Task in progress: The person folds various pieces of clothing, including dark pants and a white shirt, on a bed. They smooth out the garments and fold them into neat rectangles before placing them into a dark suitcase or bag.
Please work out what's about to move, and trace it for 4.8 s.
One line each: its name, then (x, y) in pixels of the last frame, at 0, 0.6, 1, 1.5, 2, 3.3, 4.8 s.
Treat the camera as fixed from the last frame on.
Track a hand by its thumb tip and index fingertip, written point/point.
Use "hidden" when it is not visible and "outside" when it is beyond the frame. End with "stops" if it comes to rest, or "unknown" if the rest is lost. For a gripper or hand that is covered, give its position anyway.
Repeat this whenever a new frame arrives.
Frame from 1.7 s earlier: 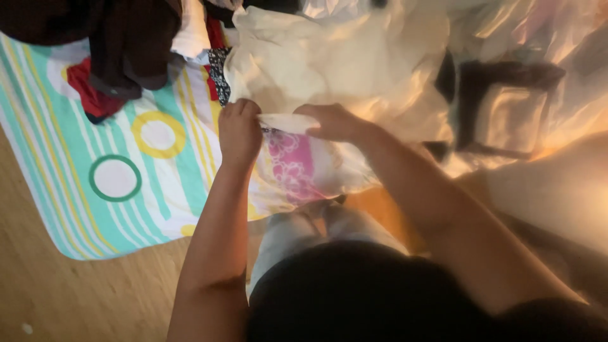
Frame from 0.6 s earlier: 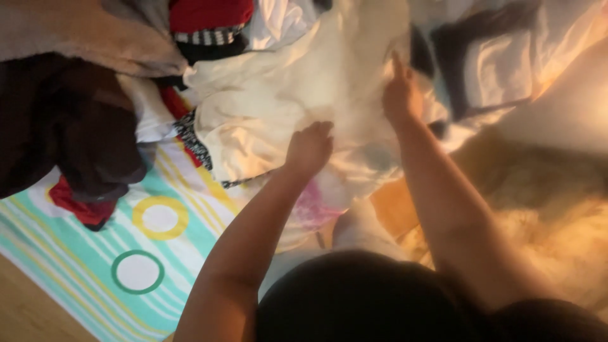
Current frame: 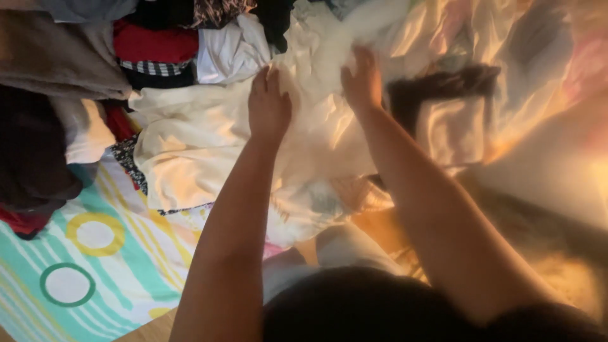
white top with navy ruffled trim: (280, 128) (282, 133) (264, 148) (269, 148) (255, 153) (299, 143) (338, 150)
left hand: (286, 96)/(275, 71) (267, 99)/(264, 100) (286, 163)/(282, 159) (223, 124)/(220, 115) (170, 122)/(171, 113) (246, 190)/(226, 158) (320, 200)/(329, 192)
right hand: (344, 70)/(352, 50) (380, 72)/(377, 70) (347, 153)/(350, 142) (288, 173)/(291, 171) (243, 157)/(244, 152) (224, 152)/(230, 143) (334, 143)/(323, 133)

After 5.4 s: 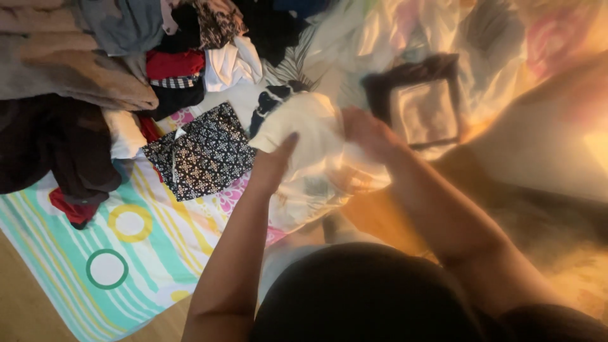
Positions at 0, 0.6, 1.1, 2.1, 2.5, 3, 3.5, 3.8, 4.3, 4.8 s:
white top with navy ruffled trim: (302, 131) (316, 161) (367, 192) (411, 103) (408, 105) (406, 112) (396, 114) (393, 114) (410, 120) (455, 159)
folded dark shirt with pale square print: (418, 105) (418, 105) (418, 105) (418, 105) (418, 105) (416, 87) (404, 93) (400, 96) (422, 111) (465, 188)
left hand: (292, 135)/(293, 122) (268, 154)/(287, 151) (331, 170)/(338, 175) (398, 120)/(394, 130) (425, 135)/(406, 106) (393, 120)/(372, 122) (383, 120)/(365, 127) (384, 125)/(380, 135) (388, 131)/(374, 122) (435, 166)/(423, 149)
right hand: (341, 135)/(341, 134) (358, 140)/(343, 136) (407, 167)/(408, 147) (443, 120)/(448, 91) (419, 137)/(423, 97) (430, 109)/(452, 87) (425, 112)/(434, 106) (421, 115)/(428, 109) (443, 113)/(451, 85) (492, 166)/(507, 147)

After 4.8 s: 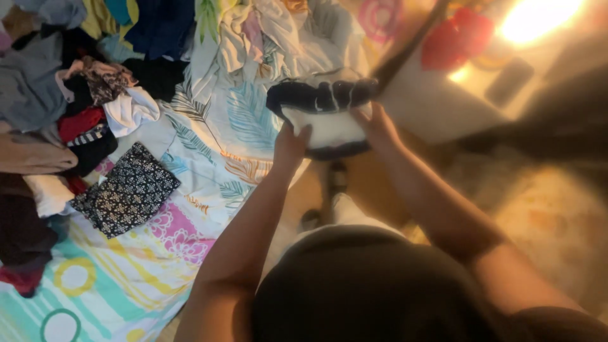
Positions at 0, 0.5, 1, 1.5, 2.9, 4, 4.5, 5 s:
white top with navy ruffled trim: (325, 117) (408, 124) (602, 106) outside outside outside outside outside
folded dark shirt with pale square print: (328, 133) (398, 159) (559, 153) outside outside outside outside outside
left hand: (309, 127)/(299, 118) (383, 130)/(376, 108) (560, 118)/(537, 72) outside outside outside outside outside
right hand: (351, 111)/(363, 94) (444, 123)/(451, 115) outside outside outside outside outside outside

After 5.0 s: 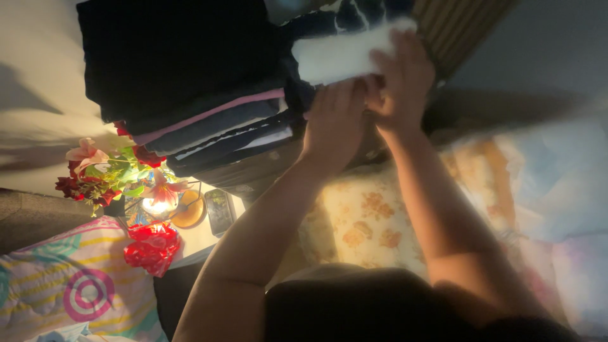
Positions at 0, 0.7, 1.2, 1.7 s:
left hand: (360, 112)/(361, 81) (330, 148)/(331, 99) (239, 252)/(222, 224) outside
right hand: (366, 76)/(378, 54) (331, 132)/(342, 97) (232, 242)/(224, 216) outside

